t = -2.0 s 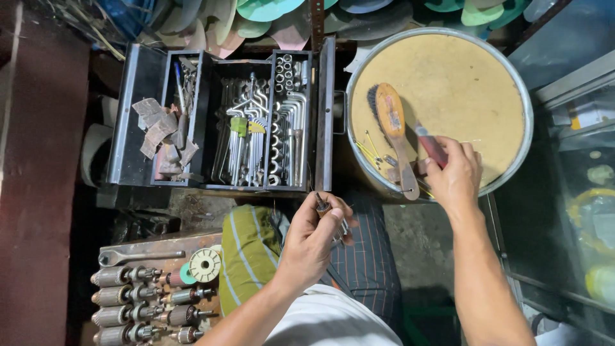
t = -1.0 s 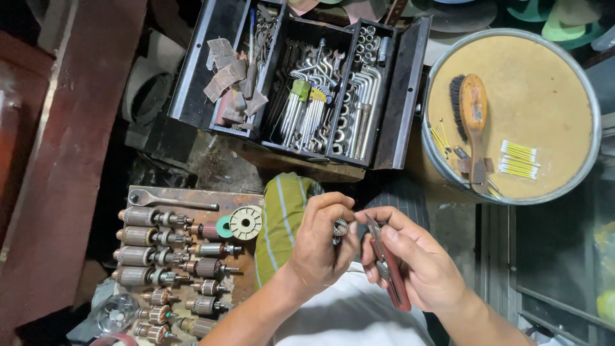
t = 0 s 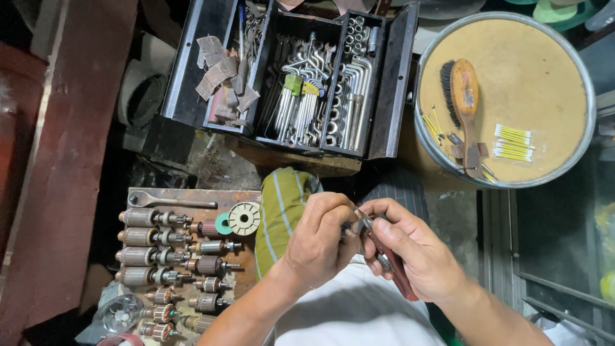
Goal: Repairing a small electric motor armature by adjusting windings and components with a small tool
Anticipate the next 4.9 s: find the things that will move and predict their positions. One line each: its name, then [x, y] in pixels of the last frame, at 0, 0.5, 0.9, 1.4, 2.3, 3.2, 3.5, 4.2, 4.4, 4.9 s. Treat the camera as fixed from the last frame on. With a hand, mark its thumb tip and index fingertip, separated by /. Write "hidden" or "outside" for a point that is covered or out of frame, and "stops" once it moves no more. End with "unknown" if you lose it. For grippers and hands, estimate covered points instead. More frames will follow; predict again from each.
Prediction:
red-handled utility knife: [390, 259] [391, 258] [389, 262] [392, 262] [393, 261] [390, 262] [392, 261] [371, 236] stops
right hand: [380, 222]/[362, 219] [386, 220]/[362, 216] [374, 230]/[360, 222] [379, 230]/[361, 222] [381, 227]/[361, 223] [377, 231]/[360, 223] [382, 225]/[362, 223] [372, 245]/[358, 217] stops

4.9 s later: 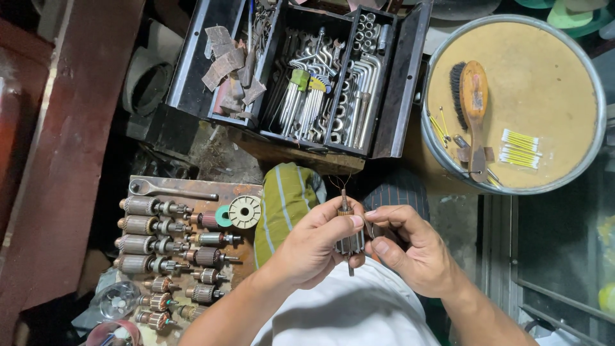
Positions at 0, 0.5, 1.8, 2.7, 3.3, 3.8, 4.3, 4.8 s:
small motor armature with copper windings: [348, 237] [349, 239] [350, 240] [350, 237] [360, 229] [367, 233] [370, 233] [372, 234]
red-handled utility knife: [377, 236] [383, 236] [385, 236] [391, 242] [405, 268] [407, 272] [410, 271] [412, 273]
left hand: [360, 220]/[360, 222] [361, 219]/[360, 222] [364, 221]/[361, 225] [363, 220]/[361, 224] [370, 231]/[365, 209] [368, 222]/[370, 212] [376, 222]/[374, 213] [378, 224]/[373, 216]
right hand: [379, 245]/[372, 219] [387, 239]/[371, 218] [389, 240]/[374, 220] [395, 236]/[369, 214] [400, 224]/[373, 214] [391, 223]/[368, 215] [395, 226]/[370, 217] [397, 228]/[369, 217]

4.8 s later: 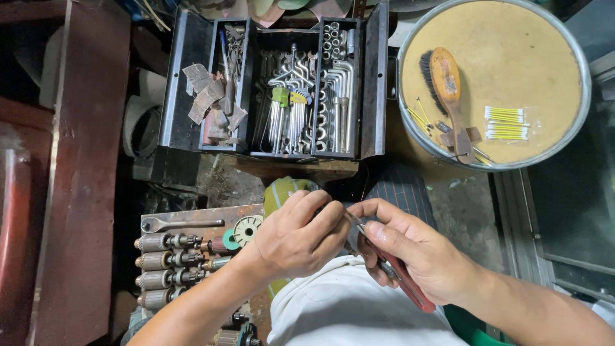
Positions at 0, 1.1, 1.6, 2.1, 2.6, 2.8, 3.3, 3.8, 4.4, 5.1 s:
small motor armature with copper windings: [344, 237] [344, 239] [343, 240] [343, 240] [342, 240] [331, 230] [358, 209] [382, 203] [387, 203] [342, 233]
red-handled utility knife: [395, 269] [396, 269] [396, 266] [396, 266] [396, 266] [400, 262] [476, 182] [482, 123] [483, 137] [483, 137]
left hand: [347, 226]/[344, 219] [344, 228]/[344, 219] [348, 227]/[344, 223] [342, 231]/[345, 221] [346, 227]/[343, 222] [339, 231]/[336, 214] [359, 194]/[360, 193] [386, 187]/[384, 188] [392, 187]/[390, 186] [348, 228]/[347, 218]
right hand: [373, 227]/[348, 220] [373, 229]/[348, 222] [372, 226]/[347, 223] [374, 225]/[347, 219] [376, 225]/[348, 221] [387, 225]/[358, 219] [476, 153]/[474, 151] [474, 114]/[480, 113] [465, 129]/[460, 117] [373, 220]/[368, 218]

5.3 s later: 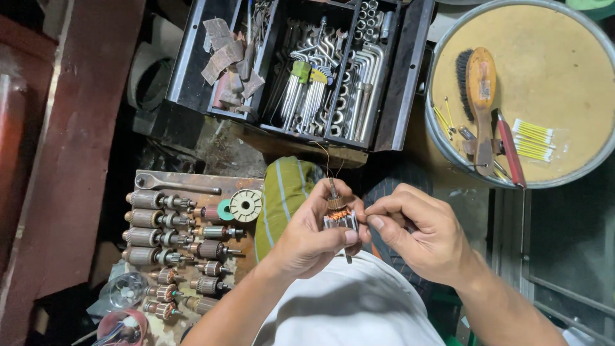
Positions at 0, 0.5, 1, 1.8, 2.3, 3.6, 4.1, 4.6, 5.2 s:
left hand: [355, 237]/[346, 198] [337, 225]/[340, 189] [328, 217]/[347, 189] [329, 214]/[354, 188] [331, 213]/[346, 195] [330, 202]/[354, 199] [332, 203]/[357, 200] [337, 204]/[362, 203] [338, 203]/[365, 204]
right hand: [378, 220]/[368, 212] [367, 210]/[363, 208] [366, 209]/[360, 208] [366, 211]/[360, 210] [364, 206]/[362, 211] [365, 199]/[362, 204] [365, 194]/[362, 198] [367, 190]/[364, 193] [363, 187]/[360, 189]

